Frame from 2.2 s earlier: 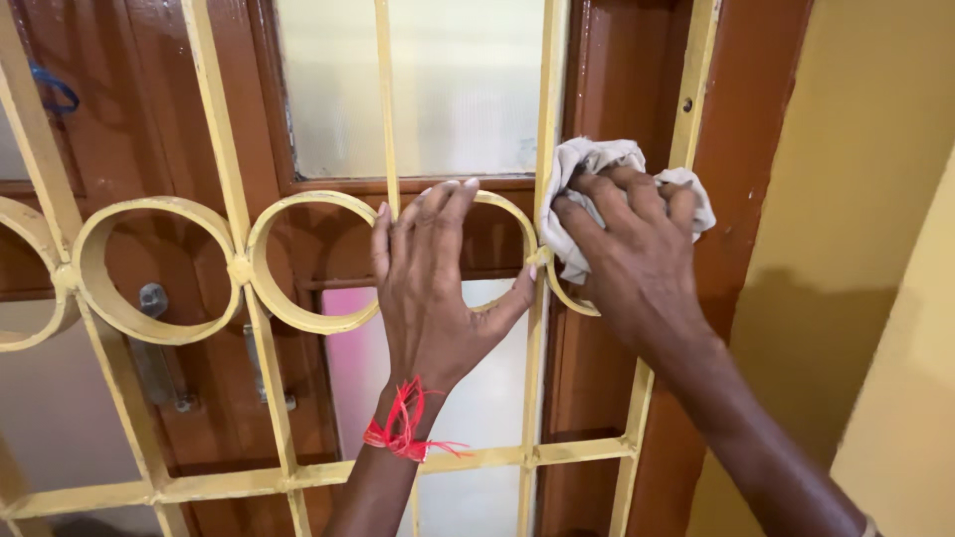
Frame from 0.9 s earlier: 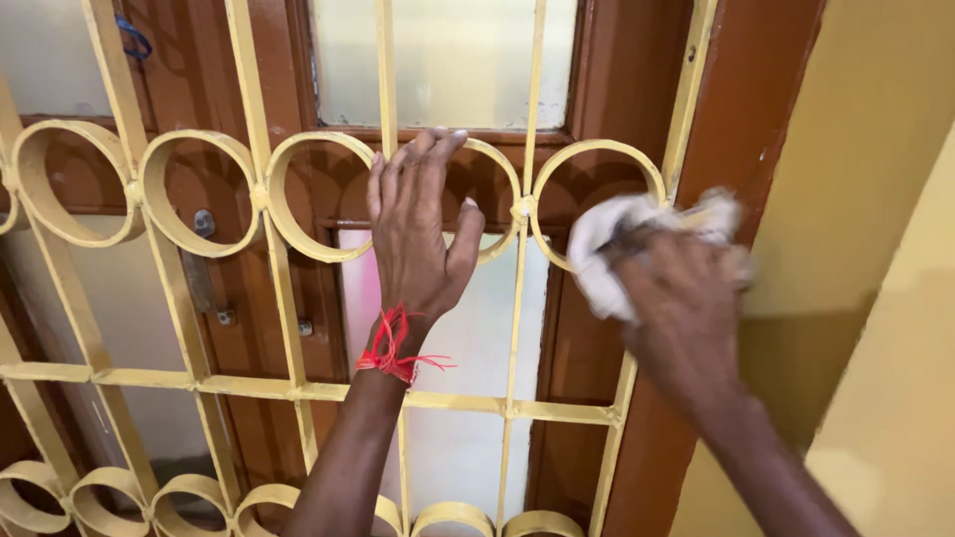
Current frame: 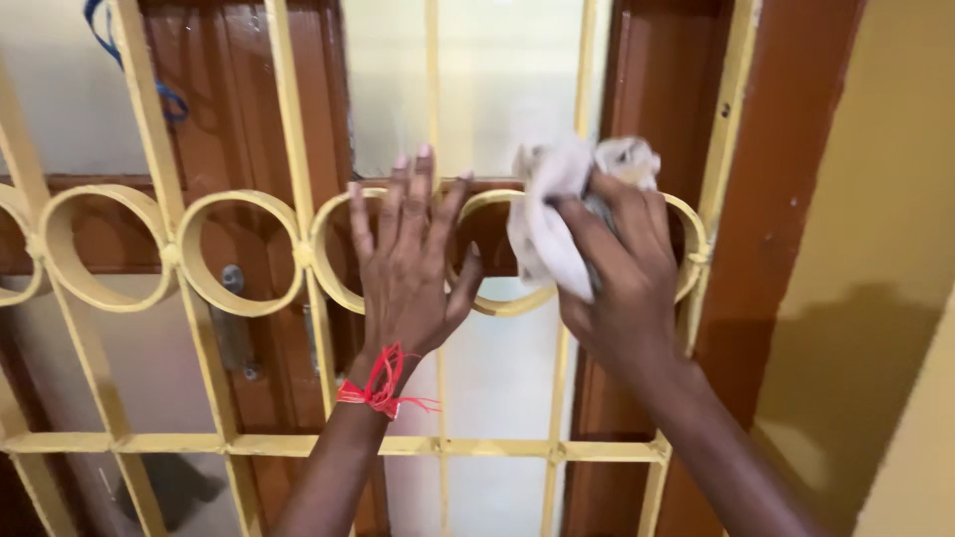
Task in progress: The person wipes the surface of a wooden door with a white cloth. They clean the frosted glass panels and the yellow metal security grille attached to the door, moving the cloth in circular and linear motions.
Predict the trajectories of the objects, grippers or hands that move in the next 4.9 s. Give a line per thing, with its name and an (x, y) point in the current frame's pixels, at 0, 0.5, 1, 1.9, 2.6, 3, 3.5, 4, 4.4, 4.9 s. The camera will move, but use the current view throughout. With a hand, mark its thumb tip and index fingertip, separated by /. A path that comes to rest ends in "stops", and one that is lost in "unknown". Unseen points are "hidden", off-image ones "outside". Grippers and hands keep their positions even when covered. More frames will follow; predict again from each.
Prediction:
white cloth: (571, 201) (574, 236) (490, 190) (525, 292) (564, 298) (610, 214) (580, 124) (579, 188) (479, 250) (420, 275)
left hand: (475, 249)/(461, 166) (443, 239)/(408, 172) (394, 239)/(393, 173) (385, 243)/(378, 170) (385, 245)/(375, 171) (387, 249)/(380, 176) (387, 247)/(377, 174) (368, 256)/(353, 174) (289, 246)/(237, 169) (275, 247)/(247, 175)
right hand: (573, 257)/(566, 202) (564, 276)/(562, 234) (456, 229)/(450, 195) (519, 347)/(498, 296) (565, 367)/(541, 312) (591, 264)/(597, 210) (585, 170)/(568, 123) (582, 250)/(564, 197) (488, 311)/(462, 255) (406, 348)/(381, 296)

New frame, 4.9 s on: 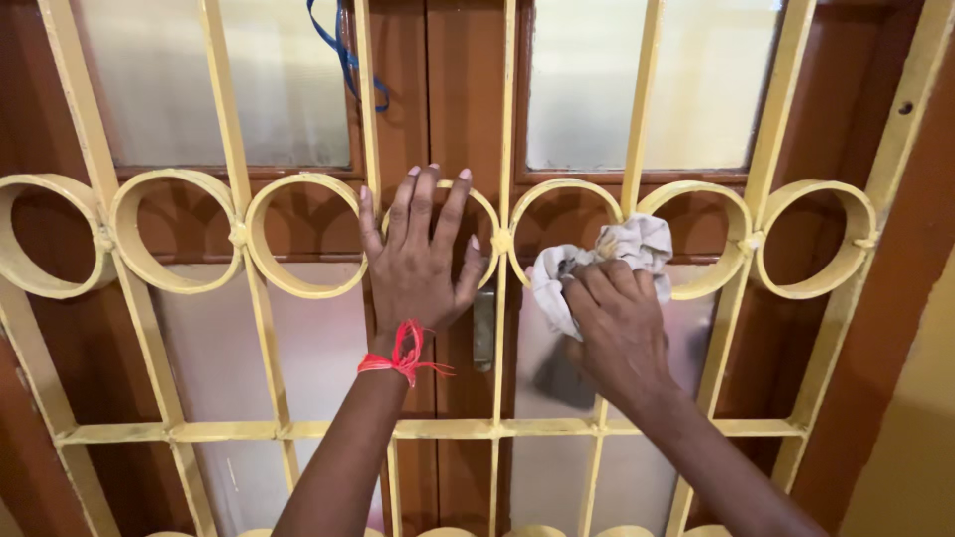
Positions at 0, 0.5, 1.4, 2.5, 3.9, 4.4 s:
white cloth: (600, 264) (554, 270) (592, 188) (491, 209) (683, 287) (833, 206)
left hand: (473, 238)/(463, 171) (466, 243)/(459, 173) (465, 247)/(457, 178) (473, 305)/(364, 199) (532, 293)/(464, 222) (724, 310)/(693, 179)
right hand: (581, 333)/(565, 284) (536, 318)/(529, 265) (579, 233)/(577, 178) (491, 265)/(479, 198) (674, 336)/(664, 294) (821, 258)/(826, 194)

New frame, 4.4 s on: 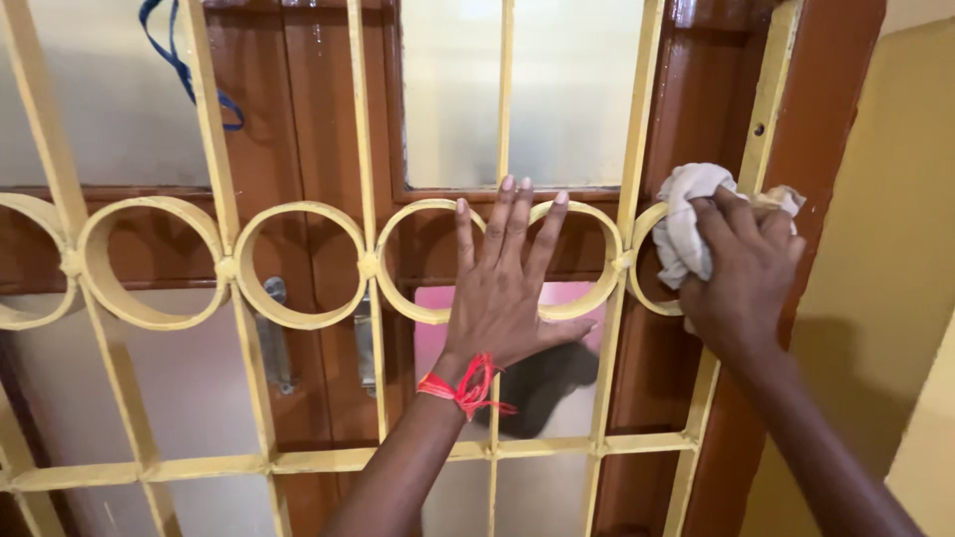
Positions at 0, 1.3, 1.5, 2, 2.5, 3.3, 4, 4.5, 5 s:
white cloth: (707, 212) (669, 214) (709, 204) (663, 292) (639, 277) (744, 268) (695, 188) (717, 280) (647, 280)
left hand: (601, 322)/(556, 189) (601, 308)/(581, 197) (601, 302)/(570, 192) (623, 284)/(581, 183) (622, 285)/(583, 184) (625, 292)/(594, 188) (621, 296)/(593, 189) (630, 294)/(591, 193) (619, 298)/(590, 193)
right hand: (702, 263)/(699, 200) (663, 268)/(656, 219) (705, 251)/(712, 210) (663, 344)/(656, 292) (644, 324)/(642, 282) (733, 308)/(748, 269) (691, 234)/(689, 183) (720, 314)/(704, 287) (657, 327)/(641, 288)

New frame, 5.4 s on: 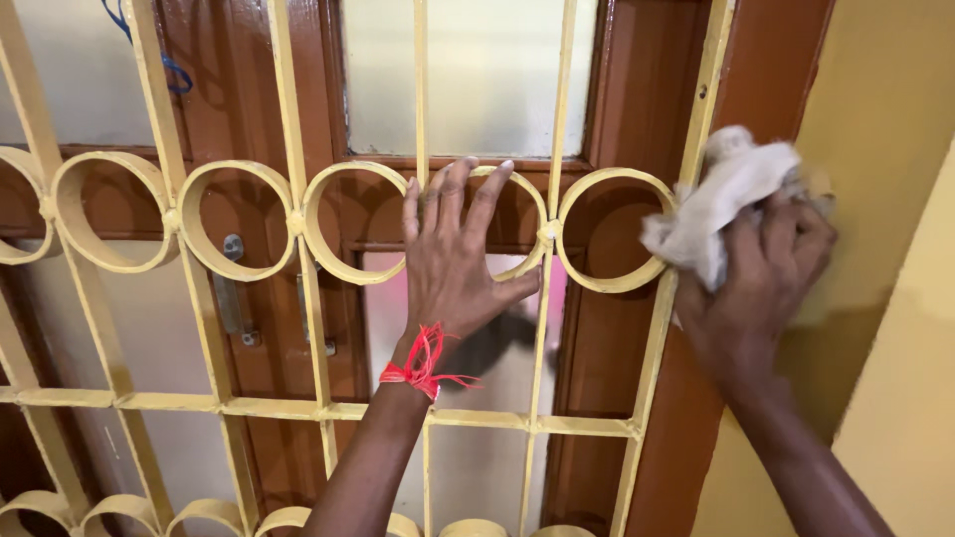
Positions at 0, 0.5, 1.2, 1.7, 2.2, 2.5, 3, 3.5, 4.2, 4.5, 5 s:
white cloth: (727, 201) (676, 274) (552, 251) (498, 159) (520, 169) (549, 244) (445, 237) (529, 268) (558, 197) (539, 228) (532, 256)
left hand: (546, 271)/(502, 162) (545, 268)/(506, 160) (488, 286)/(431, 161) (448, 286)/(392, 156) (442, 287)/(392, 161) (438, 281)/(388, 161) (429, 273)/(377, 162) (423, 284)/(380, 165) (430, 286)/(381, 165) (452, 290)/(400, 162) (460, 288)/(404, 161)
right hand: (680, 252)/(711, 211) (661, 322)/(664, 294) (550, 300)/(534, 268) (485, 208)/(472, 160) (525, 216)/(511, 175) (528, 292)/(526, 268) (440, 262)/(436, 233) (524, 309)/(514, 265) (531, 239)/(540, 202) (521, 287)/(522, 245) (523, 311)/(520, 274)

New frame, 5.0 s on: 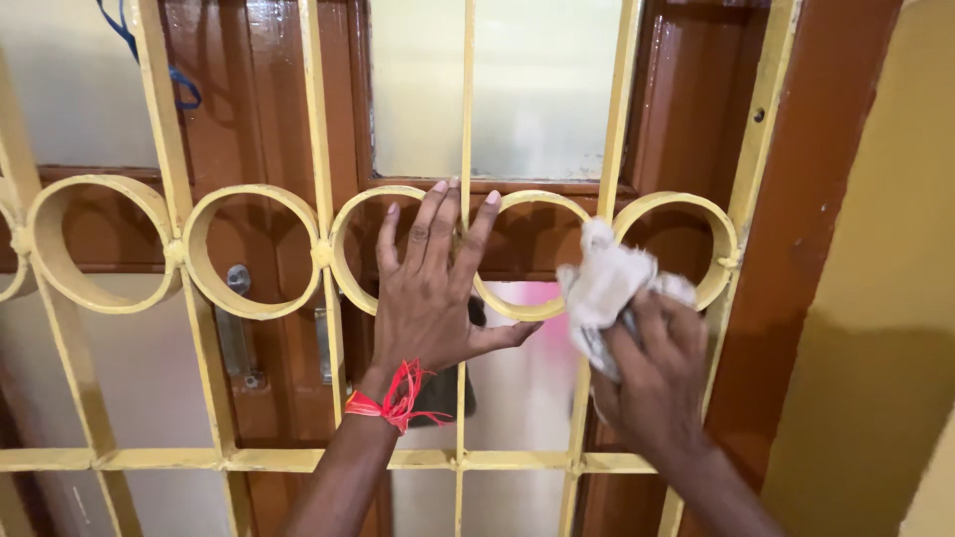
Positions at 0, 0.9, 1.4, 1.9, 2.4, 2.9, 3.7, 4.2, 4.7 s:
white cloth: (612, 291) (629, 262) (678, 204) (697, 210) (680, 208) (716, 283) (674, 317) (768, 245) (820, 173)
left hand: (539, 327)/(490, 194) (537, 326)/(491, 195) (539, 333)/(494, 197) (570, 333)/(528, 190) (578, 325)/(543, 192) (578, 325)/(540, 191) (574, 331)/(539, 187) (571, 322)/(541, 190) (577, 322)/(545, 191)
right hand: (602, 349)/(600, 310) (633, 323)/(623, 284) (688, 251)/(684, 216) (714, 250)/(700, 197) (701, 240)/(687, 206) (722, 317)/(710, 299) (701, 356)/(679, 311) (719, 293)/(738, 262) (788, 234)/(801, 205)

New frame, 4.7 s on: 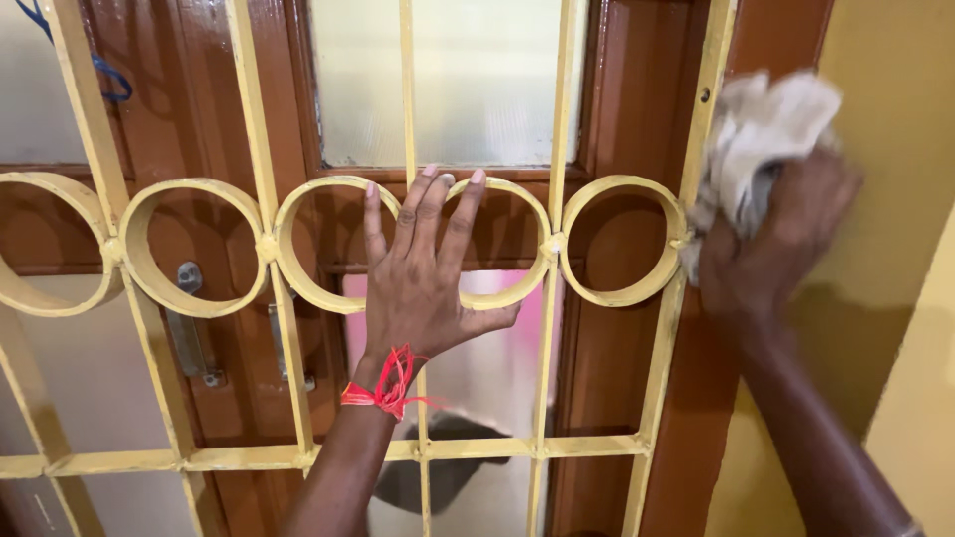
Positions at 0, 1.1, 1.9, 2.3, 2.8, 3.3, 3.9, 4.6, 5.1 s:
white cloth: (758, 149) (686, 238) (605, 280) (623, 148) (621, 160) (695, 243) (710, 223) (539, 233) (459, 263)
left hand: (521, 311)/(475, 176) (514, 305)/(465, 174) (512, 318)/(456, 177) (519, 307)/(467, 174) (521, 308)/(471, 173) (518, 309)/(466, 175) (516, 306)/(469, 175) (441, 302)/(364, 183) (401, 291)/(343, 162)
right hand: (731, 213)/(741, 183) (665, 305)/(677, 261) (625, 313)/(594, 283) (642, 219)/(616, 163) (639, 199)/(619, 168) (684, 300)/(688, 254) (673, 265)/(690, 228) (547, 277)/(532, 246) (464, 307)/(447, 259)

